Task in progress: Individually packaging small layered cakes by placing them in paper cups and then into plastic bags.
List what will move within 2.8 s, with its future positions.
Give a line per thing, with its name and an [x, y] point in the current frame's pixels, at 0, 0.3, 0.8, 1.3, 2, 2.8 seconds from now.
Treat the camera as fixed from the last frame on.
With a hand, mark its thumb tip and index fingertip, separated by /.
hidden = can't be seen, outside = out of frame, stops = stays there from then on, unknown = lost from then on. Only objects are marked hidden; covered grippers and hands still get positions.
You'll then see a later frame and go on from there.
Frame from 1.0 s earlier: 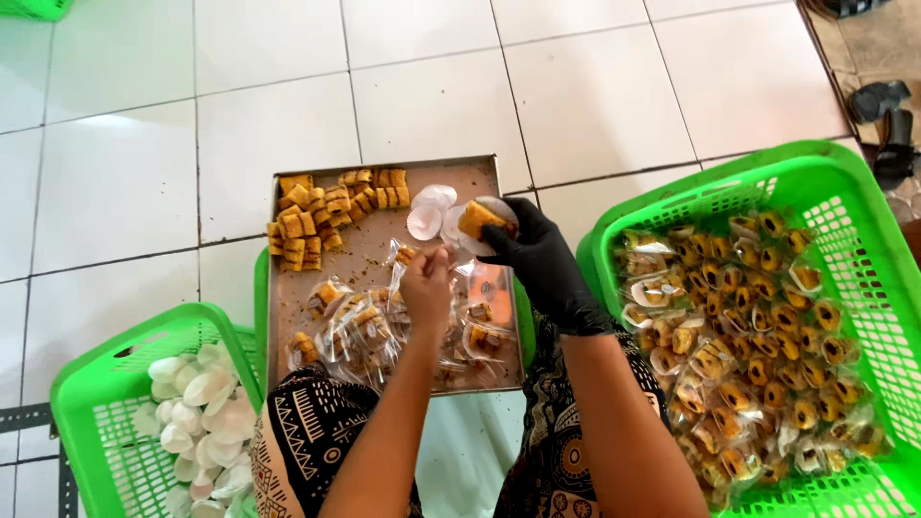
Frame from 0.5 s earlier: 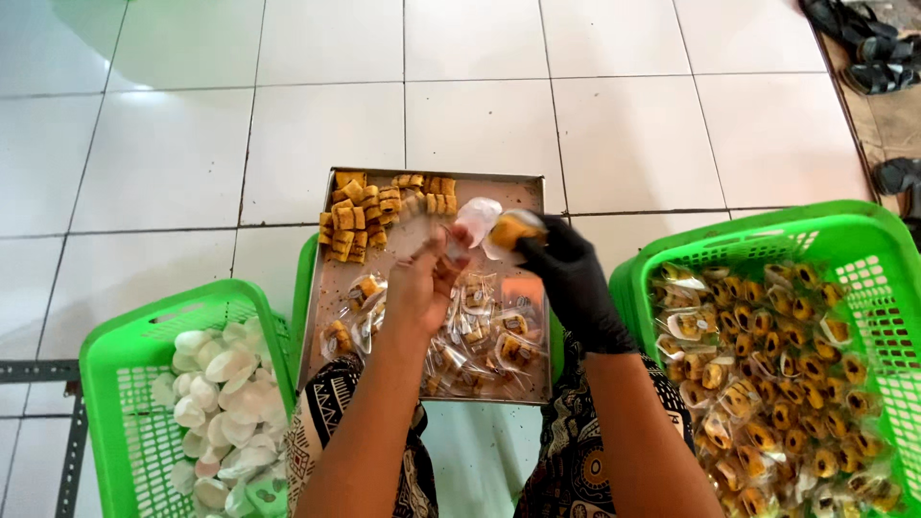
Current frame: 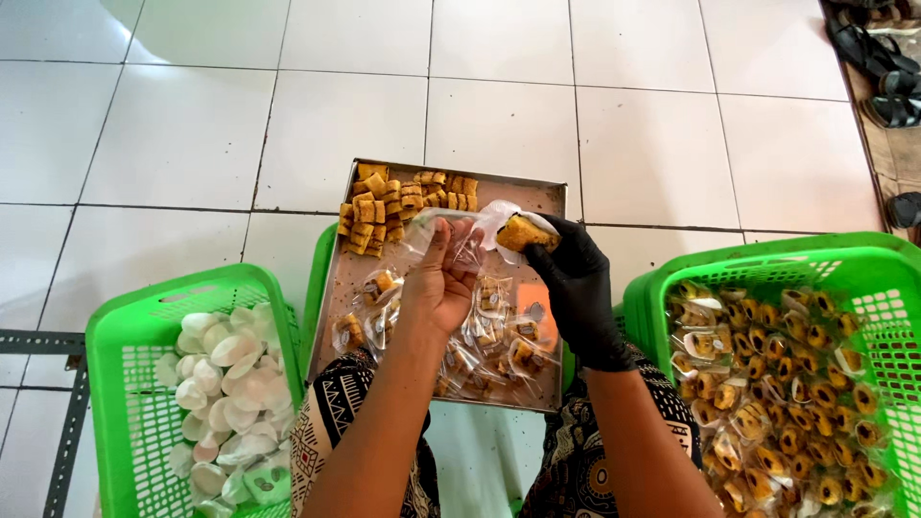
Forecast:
small layered cake in a white paper cup: [525, 233] [528, 235] [509, 252] [484, 246] [450, 267] [450, 267]
clear plastic bag: [443, 236] [452, 237] [464, 237] [474, 248] [443, 265] [443, 265]
left hand: [442, 224]/[460, 226] [448, 225]/[465, 225] [470, 235]/[472, 239] [488, 258]/[480, 246] [311, 205]/[337, 214] [283, 215]/[309, 221]
right hand: [531, 242]/[536, 218] [534, 244]/[543, 218] [509, 259]/[522, 237] [492, 262]/[511, 213] [456, 303]/[455, 292] [386, 238]/[403, 240]

